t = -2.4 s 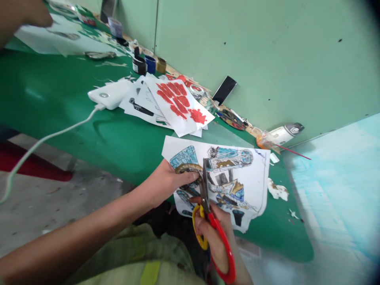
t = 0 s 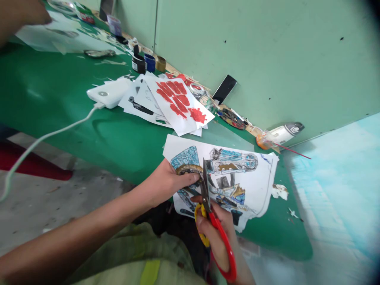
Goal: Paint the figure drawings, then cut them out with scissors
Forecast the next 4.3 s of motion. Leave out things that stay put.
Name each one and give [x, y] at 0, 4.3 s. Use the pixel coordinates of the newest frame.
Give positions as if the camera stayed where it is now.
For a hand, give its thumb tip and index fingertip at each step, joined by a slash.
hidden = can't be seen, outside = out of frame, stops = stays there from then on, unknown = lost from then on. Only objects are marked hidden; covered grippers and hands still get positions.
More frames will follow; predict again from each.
red and yellow scissors: [207, 208] [213, 219]
paper sheet with painted figure parts: [223, 184] [233, 192]
left hand: [206, 175]/[204, 168] [213, 187]/[212, 172]

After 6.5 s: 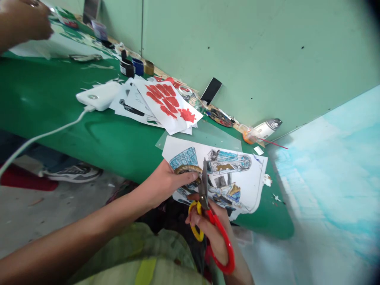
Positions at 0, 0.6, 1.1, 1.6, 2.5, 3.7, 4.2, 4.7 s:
red and yellow scissors: [205, 207] [208, 201] [219, 175] [217, 169] [208, 180] [210, 180] [214, 174] [216, 175]
paper sheet with painted figure parts: [218, 179] [205, 176] [200, 169] [201, 172] [206, 170] [206, 165] [205, 161] [205, 161]
left hand: [203, 174]/[199, 160] [195, 161]/[195, 162] [188, 137]/[191, 142] [189, 136]/[189, 139] [185, 148]/[185, 147] [182, 156]/[185, 152] [182, 152]/[185, 151] [183, 150]/[185, 150]
right hand: [193, 216]/[188, 200] [201, 213]/[193, 199] [215, 181]/[204, 175] [210, 172]/[200, 171] [203, 180]/[193, 181] [205, 181]/[196, 182] [210, 176]/[201, 180] [211, 177]/[203, 180]

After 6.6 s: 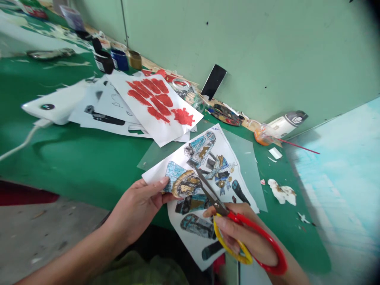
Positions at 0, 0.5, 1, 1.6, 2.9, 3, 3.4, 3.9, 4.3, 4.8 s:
red and yellow scissors: [225, 212] [223, 205] [223, 207] [224, 209] [223, 192] [223, 192] [223, 189] [222, 184] [221, 180] [222, 176]
paper sheet with painted figure parts: [205, 195] [205, 193] [206, 193] [206, 193] [204, 190] [202, 192] [202, 190] [201, 185] [201, 180] [203, 180]
left hand: [173, 176]/[178, 172] [174, 173]/[178, 170] [175, 173]/[178, 170] [174, 170]/[178, 166] [184, 154]/[183, 150] [184, 154]/[183, 150] [185, 153]/[184, 150] [187, 149]/[186, 146] [190, 146]/[188, 143] [191, 145]/[190, 142]
right hand: [216, 215]/[203, 216] [215, 210]/[204, 216] [214, 209]/[204, 217] [216, 210]/[206, 215] [214, 194]/[205, 199] [214, 194]/[205, 199] [215, 191]/[206, 196] [214, 185]/[206, 192] [214, 182]/[206, 185] [215, 179]/[206, 182]

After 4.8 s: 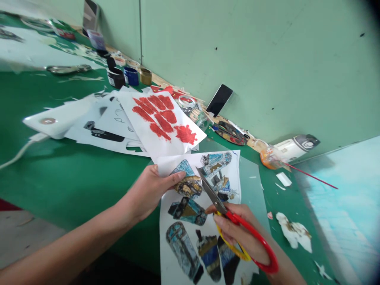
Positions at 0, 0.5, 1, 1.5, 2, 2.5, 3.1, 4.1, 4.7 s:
red and yellow scissors: [223, 211] [222, 208] [223, 208] [224, 210] [222, 208] [223, 206] [222, 202] [236, 183] [278, 255]
paper sheet with painted figure parts: [200, 220] [201, 217] [202, 219] [203, 221] [203, 222] [205, 222] [205, 220] [213, 220] [213, 220]
blue and gold paper cutout: hidden hidden hidden hidden hidden hidden hidden [188, 173] [175, 158]
left hand: [190, 174]/[190, 168] [195, 172]/[194, 166] [198, 174]/[197, 165] [197, 174]/[197, 165] [199, 177]/[201, 169] [198, 176]/[201, 170] [199, 177]/[201, 170] [193, 170]/[193, 163] [170, 159]/[169, 154]
right hand: [215, 215]/[205, 214] [213, 213]/[204, 211] [213, 213]/[203, 211] [215, 213]/[206, 214] [212, 215]/[207, 217] [214, 209]/[214, 219] [212, 204]/[216, 217] [224, 188]/[219, 187] [267, 242]/[262, 225]

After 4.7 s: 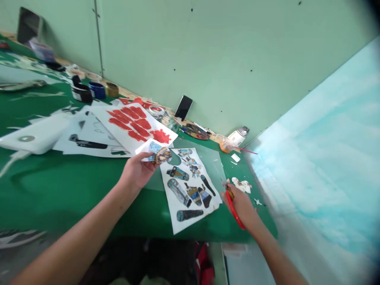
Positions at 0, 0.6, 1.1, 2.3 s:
red and yellow scissors: [230, 196] [207, 216] [225, 241] [237, 257]
blue and gold paper cutout: [157, 152] [145, 198] [168, 223] [185, 244]
left hand: [154, 153]/[152, 150] [148, 204]/[149, 194] [175, 232]/[170, 215] [206, 265]/[202, 234]
right hand: [223, 191]/[221, 186] [206, 215]/[207, 205] [209, 249]/[210, 217] [214, 258]/[221, 214]

